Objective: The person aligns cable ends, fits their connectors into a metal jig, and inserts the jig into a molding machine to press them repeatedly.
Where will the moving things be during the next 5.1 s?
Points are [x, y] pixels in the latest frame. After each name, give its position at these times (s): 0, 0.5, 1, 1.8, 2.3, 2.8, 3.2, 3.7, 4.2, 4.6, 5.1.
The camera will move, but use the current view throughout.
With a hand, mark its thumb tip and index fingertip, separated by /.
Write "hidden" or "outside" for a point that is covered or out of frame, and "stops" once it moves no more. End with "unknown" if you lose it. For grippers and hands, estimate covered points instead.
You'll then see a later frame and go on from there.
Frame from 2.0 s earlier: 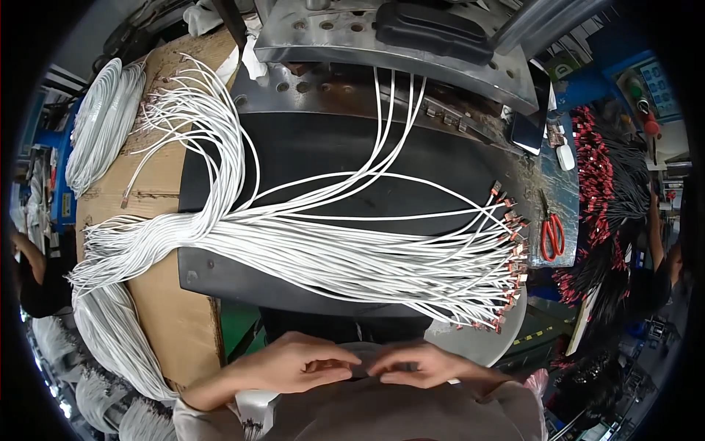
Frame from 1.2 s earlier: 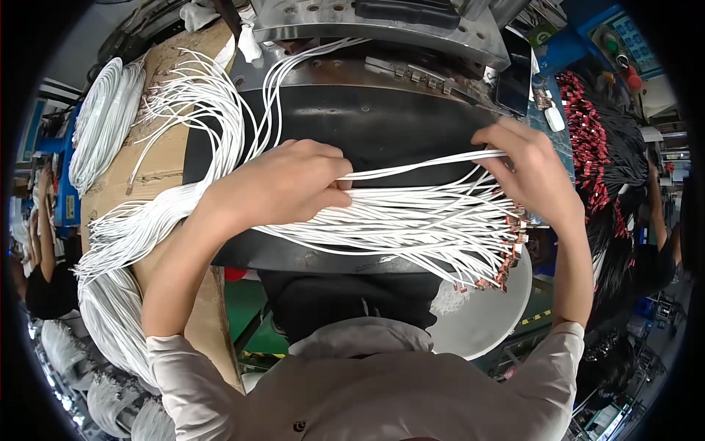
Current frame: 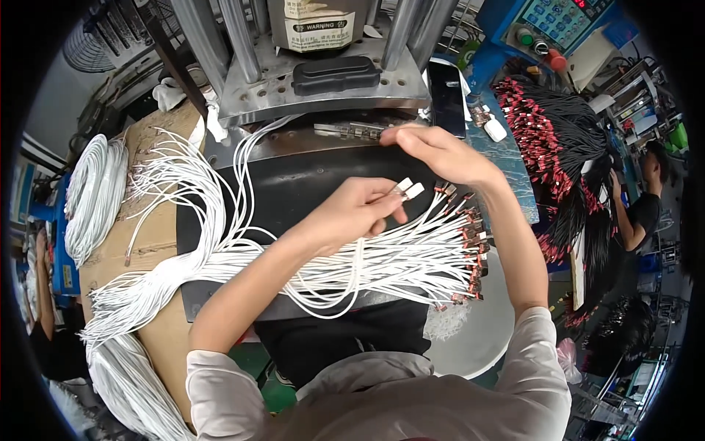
metal jig bar: [358, 131] [359, 149] [344, 152] [342, 170] [355, 167] [354, 172] [351, 173] [352, 175] [352, 175] [352, 175] [368, 170]
metal jig bar: hidden hidden hidden hidden hidden hidden hidden hidden hidden [351, 128] [378, 134]
bunch of four white cables: [242, 165] [242, 165] [242, 165] [242, 165] [242, 165] [242, 165] [242, 165] [241, 165] [238, 160] [210, 135] [216, 182]
bunch of four white cables: [355, 281] [341, 296] [343, 299] [351, 296] [358, 291] [368, 275] [368, 269] [368, 269] [368, 269] [368, 269] [377, 268]
left hand: [402, 197]/[406, 204] [364, 207]/[363, 201] [366, 204]/[364, 200] [364, 197]/[361, 201] [365, 211]/[360, 208] [339, 185]/[323, 199] [333, 177]/[322, 181] [322, 131]/[328, 108] [331, 127]/[327, 119] [166, 172]/[158, 162] [330, 185]/[340, 169]
right hand: [395, 146]/[385, 139] [373, 163]/[382, 161] [369, 161]/[362, 172] [371, 177]/[364, 178] [375, 188]/[371, 172] [371, 178]/[365, 164] [397, 167]/[393, 156] [389, 83]/[388, 76] [367, 82]/[372, 69] [383, 129]/[384, 118] [425, 200]/[413, 190]

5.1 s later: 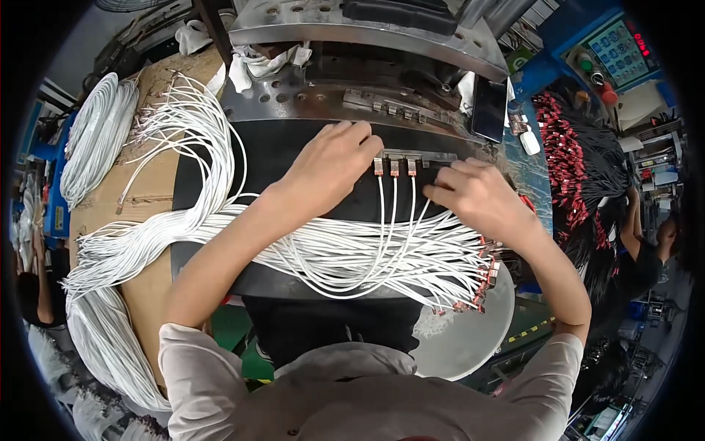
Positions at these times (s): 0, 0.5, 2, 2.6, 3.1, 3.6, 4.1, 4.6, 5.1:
bunch of four white cables: [388, 259] [401, 222] [340, 164] [277, 104] stops
large bundle of white cables: [336, 250] [336, 250] [336, 250] [336, 250] [336, 250] [336, 250] [336, 250] [333, 221] [345, 222]
left hand: [357, 161]/[371, 146] [360, 143]/[368, 135] [386, 95]/[369, 89] [266, 308]/[270, 295] [264, 294]/[255, 278] [331, 232]/[356, 208] [292, 193]/[297, 174] [244, 166]/[239, 157] [303, 171]/[301, 159]
right hand: [452, 199]/[442, 186] [443, 158]/[438, 147] [408, 54]/[411, 41] [423, 311]/[407, 296] [420, 297]/[407, 279] [377, 346]/[353, 304] [455, 259]/[470, 230] [387, 230]/[383, 199] [425, 208]/[410, 185]

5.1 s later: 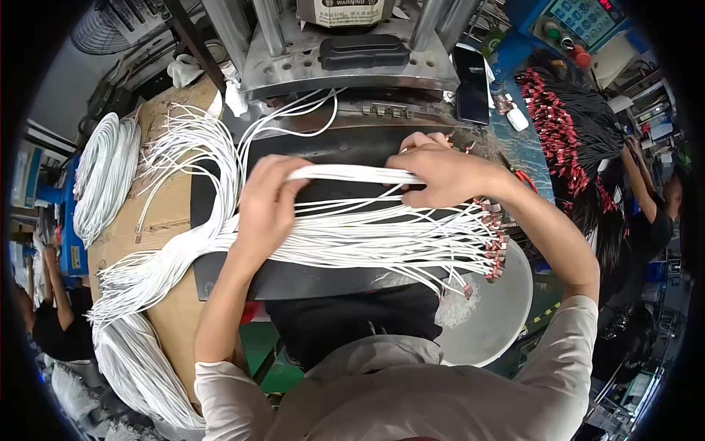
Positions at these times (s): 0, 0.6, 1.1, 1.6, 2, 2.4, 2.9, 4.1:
metal jig bar: [386, 110] [386, 110] [386, 110] [386, 110] [378, 128] [394, 125] [376, 127] [379, 145]
bunch of four white cables: hidden [346, 156] [422, 164] [376, 253] [368, 262] [369, 263] [373, 274] [380, 274]
large bundle of white cables: [347, 218] [342, 236] stops
left hand: [302, 180]/[298, 169] [292, 170]/[292, 163] [404, 171]/[400, 185] [422, 172]/[426, 175] [383, 173]/[389, 172] [388, 177]/[389, 174] [395, 180]/[396, 185] [381, 167]/[387, 178]
right hand: [419, 195]/[402, 177] [400, 197]/[395, 190] [486, 152]/[477, 154] [412, 132]/[395, 137] [398, 140]/[404, 124] [407, 129]/[398, 143] [399, 142]/[391, 152] [395, 178]/[386, 157]

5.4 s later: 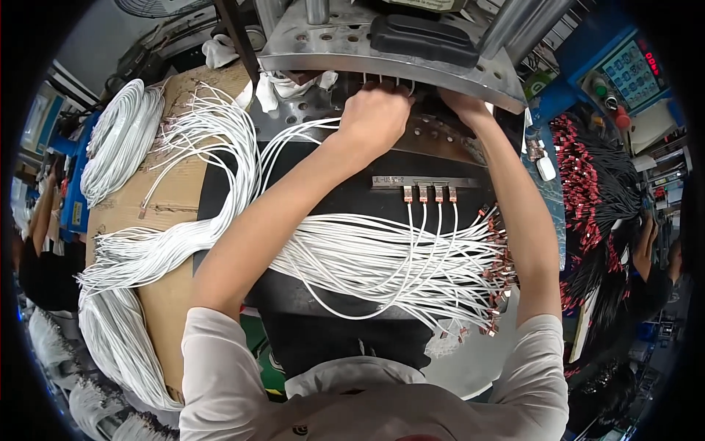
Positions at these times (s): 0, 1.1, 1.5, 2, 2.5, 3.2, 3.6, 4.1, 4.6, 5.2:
metal jig bar: [424, 182] [399, 177] hidden hidden hidden hidden hidden hidden hidden hidden
bunch of four white cables: [286, 138] [258, 140] hidden hidden hidden hidden hidden hidden hidden hidden
bunch of four white cables: [413, 276] [410, 250] [363, 189] stops
left hand: [395, 111]/[391, 115] [443, 262]/[428, 239] [411, 123]/[392, 120] [411, 124]/[388, 114] [313, 375]/[345, 345] [321, 330]/[320, 320] [313, 328]/[310, 315] [273, 320]/[273, 305] [277, 311]/[271, 293] [290, 316]/[289, 309]
right hand: [429, 78]/[434, 70] [455, 184]/[442, 169] [444, 72]/[446, 58] [424, 72]/[424, 58] [453, 385]/[422, 369] [420, 139]/[427, 100] [398, 120]/[411, 76] [436, 332]/[426, 319] [446, 323]/[431, 305] [419, 323]/[395, 314]

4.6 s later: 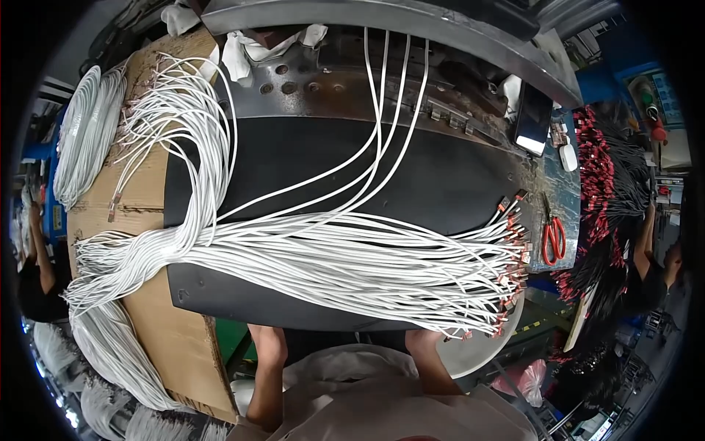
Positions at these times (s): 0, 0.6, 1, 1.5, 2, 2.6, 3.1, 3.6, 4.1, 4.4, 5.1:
metal jig bar: [445, 119] [445, 119] [445, 119] [445, 119] [445, 119] [445, 119] [445, 119] [445, 119] [433, 145] [435, 133] [431, 149]
bunch of four white cables: [361, 176] [361, 176] [361, 176] [375, 136] [275, 112] stops
bunch of four white cables: hidden hidden hidden hidden hidden [403, 202] [476, 207] [397, 299] [377, 306] [383, 309] [388, 313]
left hand: [266, 305]/[259, 283] [280, 308]/[280, 297] [395, 299]/[388, 263] [353, 187]/[349, 162] [345, 231]/[344, 211] [342, 194]/[339, 184] [417, 199]/[416, 203] [459, 196]/[458, 202] [422, 211]/[425, 200] [426, 209]/[423, 201] [433, 198]/[425, 201]
right hand: [446, 309]/[430, 288] [420, 314]/[393, 304] [531, 391]/[531, 393] [510, 404]/[526, 397] [529, 405]/[561, 370] [473, 230]/[467, 196] [538, 197]/[525, 188] [454, 158]/[444, 134] [444, 169]/[448, 157] [448, 155]/[432, 144] [449, 168]/[434, 154]

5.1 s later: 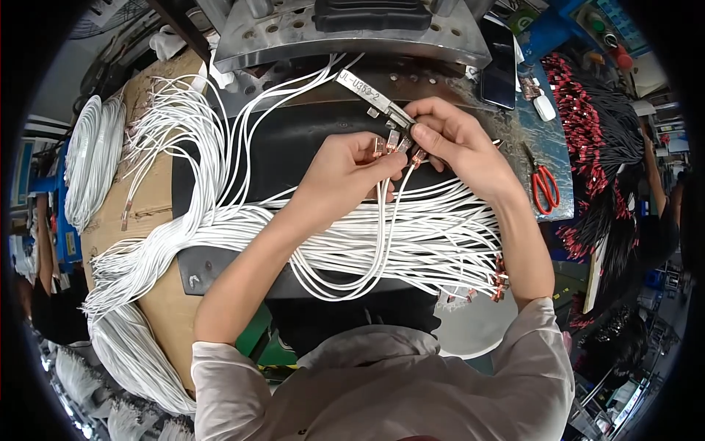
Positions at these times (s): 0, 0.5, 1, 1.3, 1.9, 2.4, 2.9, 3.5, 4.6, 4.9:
metal jig bar: [388, 108] [393, 136] [397, 118] [408, 126] [408, 126] [408, 126] [384, 120] hidden hidden hidden
bunch of four white cables: [256, 108] [256, 108] [256, 108] [250, 111] [251, 135] [207, 114] [207, 114] hidden hidden hidden
bunch of four white cables: [377, 265] [382, 267] [408, 234] [413, 227] [413, 227] [413, 227] [398, 195] [342, 151] [356, 159] [356, 159]
translucent plastic sprue: hidden hidden hidden hidden [384, 39] [438, 115] hidden hidden hidden hidden
left hand: [405, 156]/[401, 162] [409, 166]/[405, 177] [369, 142]/[353, 146] [365, 79]/[358, 65] [353, 126]/[345, 125] [295, 186]/[286, 160] [447, 204]/[419, 177] [375, 69]/[361, 69] [276, 295]/[281, 280] [274, 291]/[275, 278]
right hand: [414, 126]/[401, 119] [416, 167]/[401, 134] [426, 140]/[405, 111] [413, 38]/[411, 24] [429, 43]/[433, 30] [451, 112]/[451, 102] [432, 121]/[419, 111] [411, 22]/[412, 13] [456, 285]/[437, 265] [453, 277]/[431, 257]

